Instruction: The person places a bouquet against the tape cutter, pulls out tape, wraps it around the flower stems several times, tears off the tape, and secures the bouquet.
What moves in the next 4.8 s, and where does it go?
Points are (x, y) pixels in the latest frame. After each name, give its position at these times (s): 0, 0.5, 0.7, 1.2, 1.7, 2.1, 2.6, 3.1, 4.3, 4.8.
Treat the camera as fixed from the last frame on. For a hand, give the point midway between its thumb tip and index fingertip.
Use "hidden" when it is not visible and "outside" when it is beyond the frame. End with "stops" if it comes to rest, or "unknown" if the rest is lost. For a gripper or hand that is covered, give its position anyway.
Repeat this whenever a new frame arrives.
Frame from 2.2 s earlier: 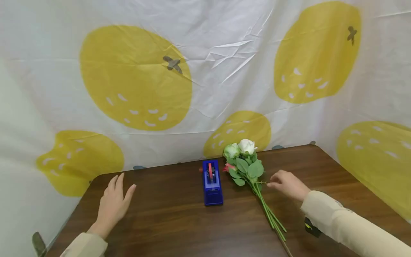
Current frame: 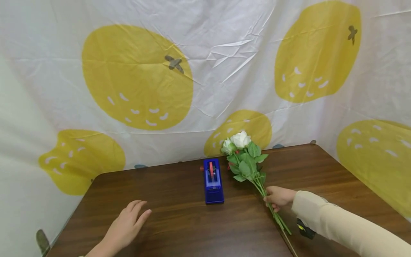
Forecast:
bouquet of artificial roses: (249, 168) (255, 158) (259, 152) (258, 140) (229, 146) (188, 200) (172, 236) (167, 237) (158, 223) (157, 218)
right hand: (257, 195) (261, 190) (264, 186) (264, 175) (249, 179) (231, 195) (218, 217) (210, 227) (207, 217) (214, 181)

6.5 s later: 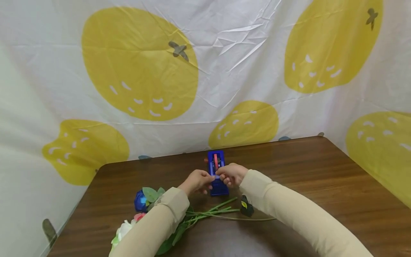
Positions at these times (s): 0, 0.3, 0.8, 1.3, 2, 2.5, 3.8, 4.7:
bouquet of artificial roses: (175, 225) (175, 225) (175, 225) (181, 223) (180, 223) (180, 222) (171, 210) (172, 209)
left hand: (210, 176) (210, 177) (210, 177) (206, 205) (202, 207) (207, 210) (211, 201) (218, 202)
right hand: (215, 171) (214, 176) (215, 193) (218, 197) (218, 199) (218, 199) (220, 201) (216, 203)

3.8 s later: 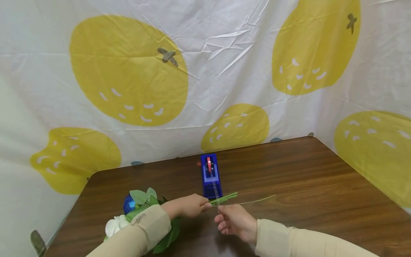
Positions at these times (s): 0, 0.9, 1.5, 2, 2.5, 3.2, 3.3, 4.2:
bouquet of artificial roses: (161, 214) (161, 214) (160, 212) (158, 212) (158, 213) (175, 224) stops
right hand: (213, 204) (209, 206) (207, 209) (217, 200) (218, 201) stops

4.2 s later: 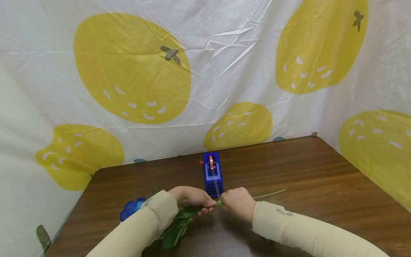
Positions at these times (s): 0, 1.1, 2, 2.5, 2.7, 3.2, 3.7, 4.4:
bouquet of artificial roses: (177, 220) (167, 195) (169, 186) (169, 185) (170, 184) (170, 185) (168, 190) (169, 199)
left hand: (209, 201) (206, 198) (202, 195) (202, 195) (201, 194) (203, 196) (205, 200) (208, 194)
right hand: (222, 197) (219, 201) (216, 202) (215, 205) (215, 205) (217, 205) (220, 202) (221, 196)

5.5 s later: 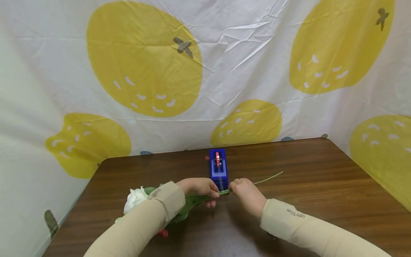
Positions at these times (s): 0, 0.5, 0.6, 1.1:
bouquet of artificial roses: (179, 206) (175, 204) (173, 202) (168, 192)

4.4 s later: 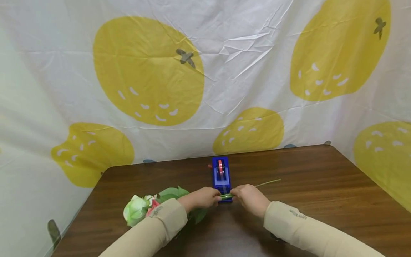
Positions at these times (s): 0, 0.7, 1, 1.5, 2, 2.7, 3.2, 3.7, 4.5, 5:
bouquet of artificial roses: (176, 200) (177, 201) (177, 198) (175, 192) (175, 185) (173, 182) (171, 183) (170, 187) (183, 203) (182, 202)
left hand: (216, 196) (216, 196) (215, 195) (214, 193) (211, 190) (210, 186) (209, 187) (209, 185) (210, 192) (210, 196)

